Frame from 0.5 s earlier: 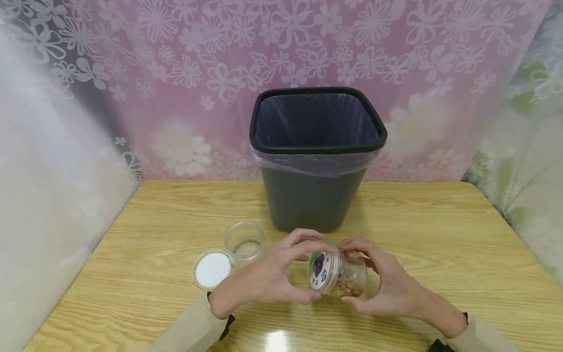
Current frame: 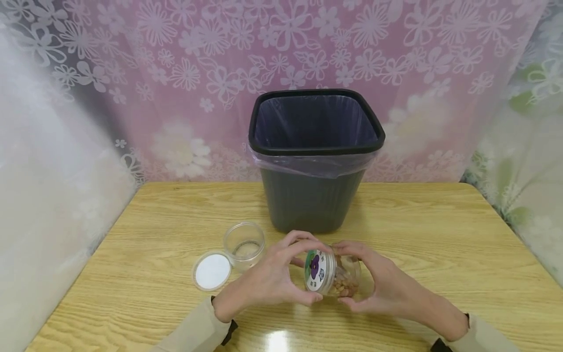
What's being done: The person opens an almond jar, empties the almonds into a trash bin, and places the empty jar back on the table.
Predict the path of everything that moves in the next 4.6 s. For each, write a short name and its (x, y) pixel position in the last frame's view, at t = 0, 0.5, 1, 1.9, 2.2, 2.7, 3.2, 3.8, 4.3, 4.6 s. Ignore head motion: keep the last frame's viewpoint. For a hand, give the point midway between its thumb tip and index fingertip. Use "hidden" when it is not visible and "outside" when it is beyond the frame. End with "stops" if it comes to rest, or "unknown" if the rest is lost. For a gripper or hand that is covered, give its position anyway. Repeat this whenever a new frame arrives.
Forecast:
left hand: (331, 274) (330, 263) (329, 270) (328, 272) (328, 269) (330, 266) (328, 271) (327, 273) (327, 265) (325, 263)

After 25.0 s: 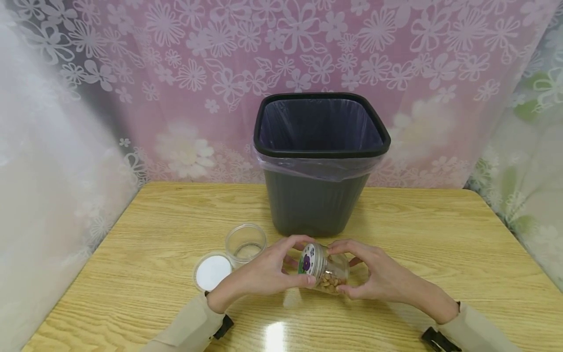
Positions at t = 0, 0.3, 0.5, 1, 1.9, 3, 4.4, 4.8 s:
clear plastic almond jar: (332, 270) (332, 270) (332, 270) (333, 271) (333, 270) (362, 258) (381, 244) (383, 242)
jar lid with purple flower label and white underside: (310, 263) (309, 264) (309, 264) (309, 264) (305, 268) (311, 279) (319, 278) (319, 277)
left hand: (320, 258) (322, 260) (322, 265) (322, 264) (314, 263) (325, 271) (330, 275) (320, 259)
right hand: (339, 269) (339, 270) (339, 270) (339, 270) (343, 268) (372, 259) (393, 248) (398, 247)

